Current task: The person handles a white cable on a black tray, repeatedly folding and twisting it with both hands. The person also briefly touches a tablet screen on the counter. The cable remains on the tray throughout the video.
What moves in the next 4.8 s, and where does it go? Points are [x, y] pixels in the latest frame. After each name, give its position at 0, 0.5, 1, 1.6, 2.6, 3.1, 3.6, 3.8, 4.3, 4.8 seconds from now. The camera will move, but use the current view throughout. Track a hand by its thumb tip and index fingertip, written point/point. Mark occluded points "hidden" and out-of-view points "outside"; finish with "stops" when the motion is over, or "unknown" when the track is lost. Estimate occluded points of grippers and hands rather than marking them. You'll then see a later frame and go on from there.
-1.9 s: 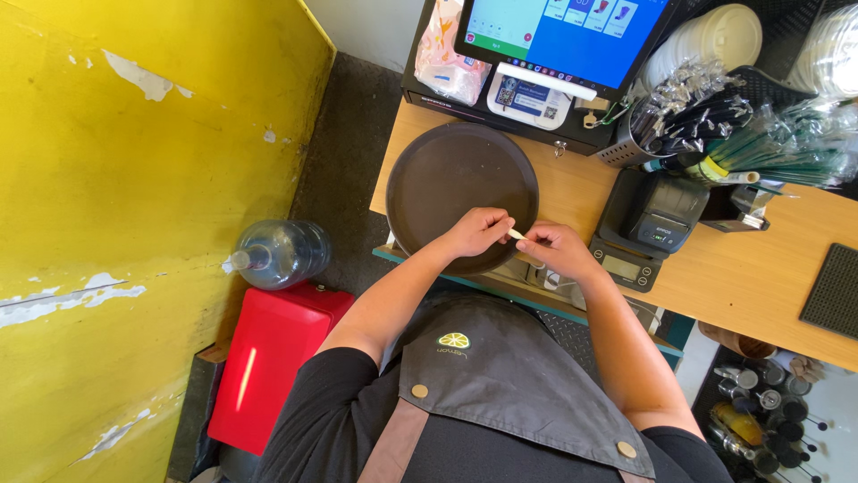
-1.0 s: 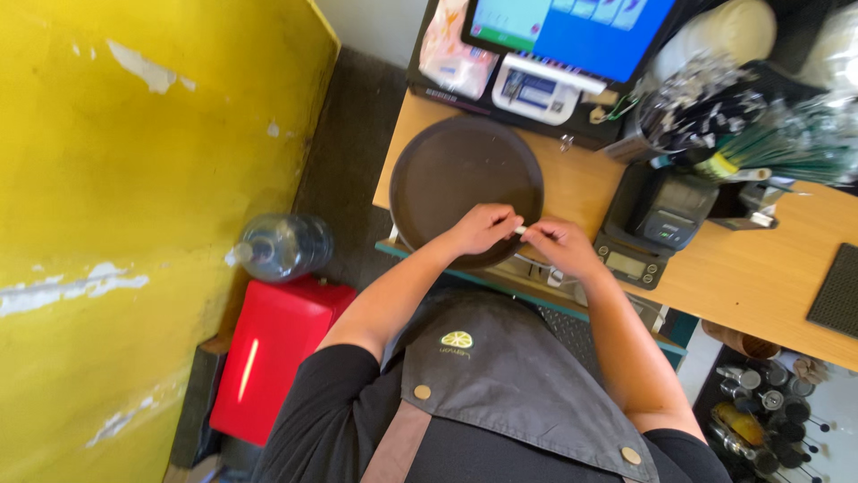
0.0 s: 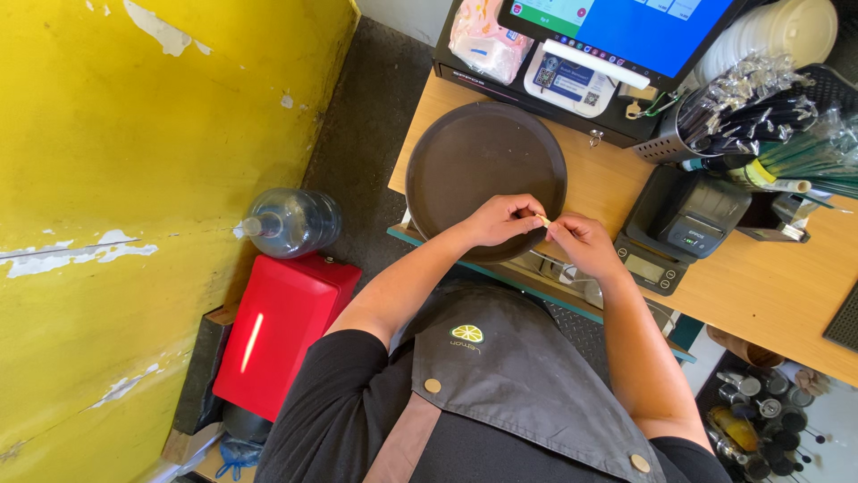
left hand: [538, 222]/[539, 218] [533, 220]/[538, 219] [533, 221]/[535, 218] [534, 217]/[531, 220] [538, 220]/[524, 227] [538, 220]/[526, 227] [536, 217]/[528, 223] stops
right hand: [552, 228]/[552, 238] [549, 230]/[546, 234] [545, 234]/[550, 235] [546, 230]/[549, 233] [544, 233]/[540, 226] [545, 232]/[541, 228] [546, 231]/[541, 227] [544, 230]/[539, 224] [546, 227]/[541, 218] [546, 225]/[541, 217]

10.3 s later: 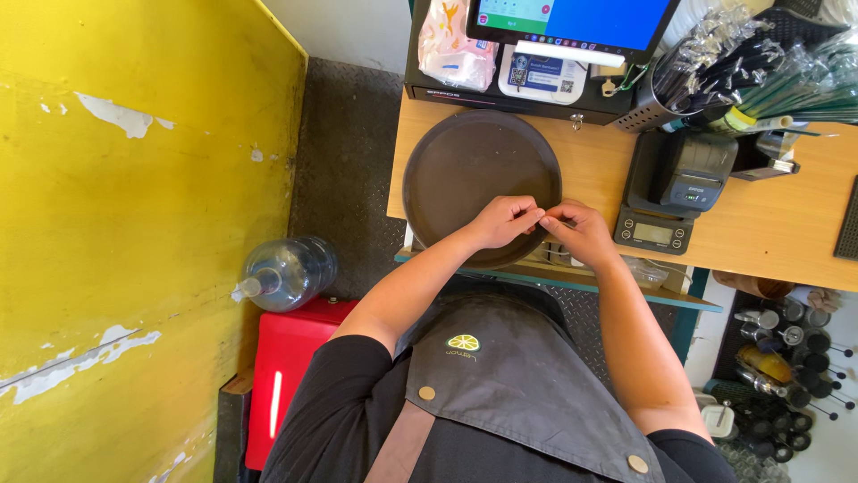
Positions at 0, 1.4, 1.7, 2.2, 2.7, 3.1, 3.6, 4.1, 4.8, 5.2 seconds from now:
left hand: [541, 214]/[532, 224] [498, 171]/[502, 156] [498, 172]/[503, 158] [494, 173]/[499, 158] [495, 173]/[499, 159] [493, 170]/[495, 158] [494, 172]/[494, 159] [498, 178]/[499, 159] stops
right hand: [544, 221]/[546, 221] [608, 92]/[648, 40] [612, 93]/[645, 44] [515, 209]/[518, 182] [567, 151]/[583, 106] [503, 198]/[505, 180] [497, 209]/[498, 181] [503, 206]/[507, 176] [505, 206]/[509, 183] [506, 207]/[511, 182]

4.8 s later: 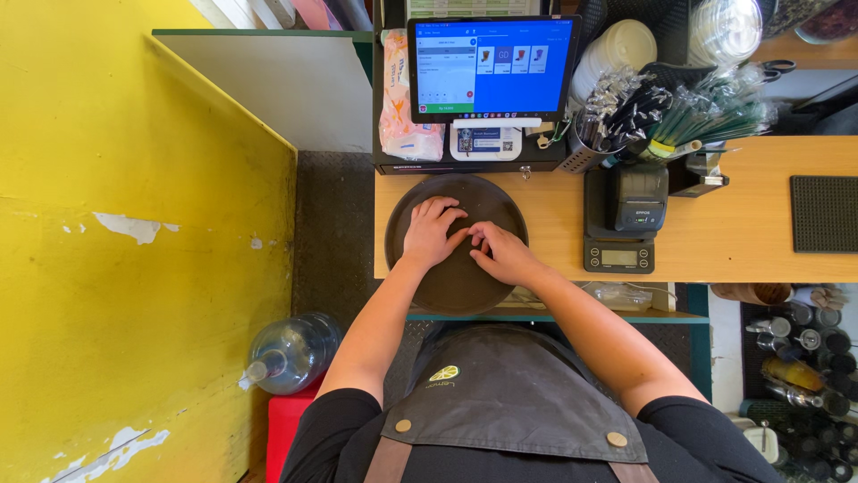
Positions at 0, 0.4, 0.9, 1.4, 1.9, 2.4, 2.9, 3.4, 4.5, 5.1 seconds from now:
left hand: [465, 231]/[463, 216] [466, 231]/[464, 216] [468, 231]/[462, 216] [468, 230]/[462, 215] [469, 230]/[464, 217] [469, 256]/[478, 226] [489, 288]/[496, 241] [491, 262]/[489, 238] [480, 265]/[474, 229] [461, 250]/[460, 216]
right hand: [475, 255]/[474, 234] [476, 255]/[475, 233] [649, 359]/[596, 292] [668, 363]/[611, 343] [472, 297]/[474, 287] [463, 254]/[461, 237] [458, 260]/[456, 254] [459, 257]/[454, 262] [463, 248]/[455, 242] [497, 117]/[505, 73]

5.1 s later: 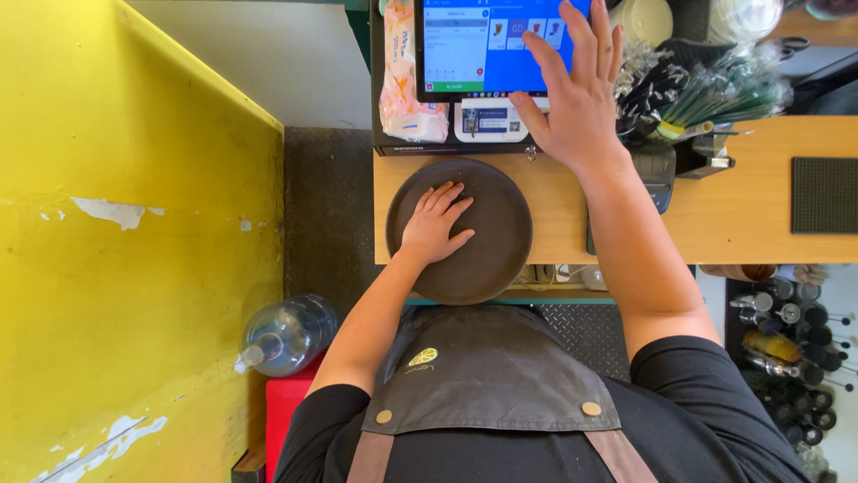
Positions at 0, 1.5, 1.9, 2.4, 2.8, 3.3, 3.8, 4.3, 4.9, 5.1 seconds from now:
left hand: [469, 234]/[469, 199] [501, 245]/[526, 243] [502, 248]/[519, 238] [516, 290]/[518, 242] [531, 317]/[547, 277] [508, 289]/[515, 273] [500, 263]/[503, 247] [501, 265]/[506, 250] [492, 261]/[496, 243] [489, 261]/[493, 243]
right hand: [517, 96]/[528, 48] [490, 281]/[494, 297] [513, 254]/[507, 271] [493, 265]/[481, 272] [472, 303]/[464, 304] [515, 270]/[510, 275] [489, 239]/[498, 236] [458, 250]/[445, 248] [519, 264]/[488, 263] [443, 252]/[436, 260]

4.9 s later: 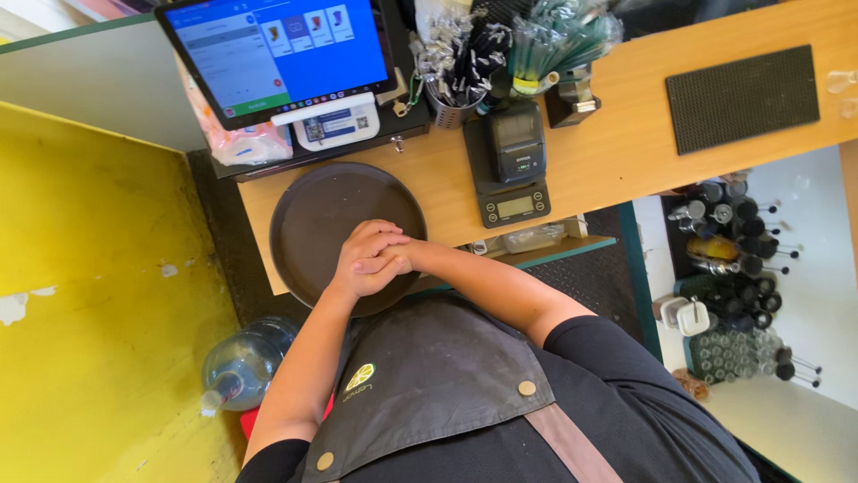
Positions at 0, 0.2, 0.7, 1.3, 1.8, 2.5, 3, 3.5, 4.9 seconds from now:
right hand: [416, 263]/[389, 267] [355, 261]/[356, 268] [393, 226]/[399, 226] [390, 237]/[397, 239] [378, 244]/[393, 245] [335, 329]/[342, 293] [320, 338]/[327, 298] [359, 264]/[352, 255] [355, 271]/[353, 276]

